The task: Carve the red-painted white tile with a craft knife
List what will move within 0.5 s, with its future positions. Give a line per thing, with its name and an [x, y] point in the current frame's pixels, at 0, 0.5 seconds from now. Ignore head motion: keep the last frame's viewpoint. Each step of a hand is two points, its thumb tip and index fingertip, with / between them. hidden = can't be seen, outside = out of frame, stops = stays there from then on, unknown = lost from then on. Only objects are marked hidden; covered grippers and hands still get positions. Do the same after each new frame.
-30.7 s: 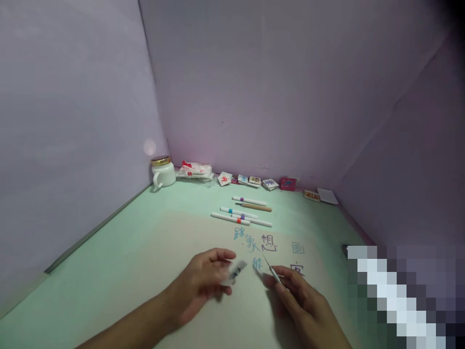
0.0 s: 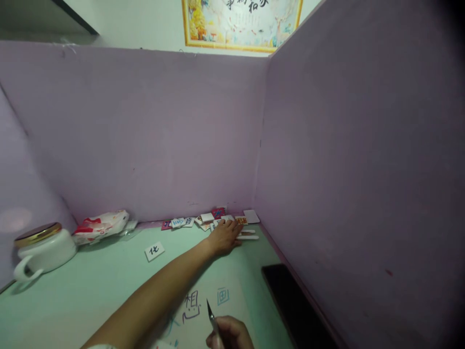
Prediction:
tan wooden pen: [247, 233] [234, 240]
left hand: [242, 243]/[244, 232] [147, 325]/[159, 313]

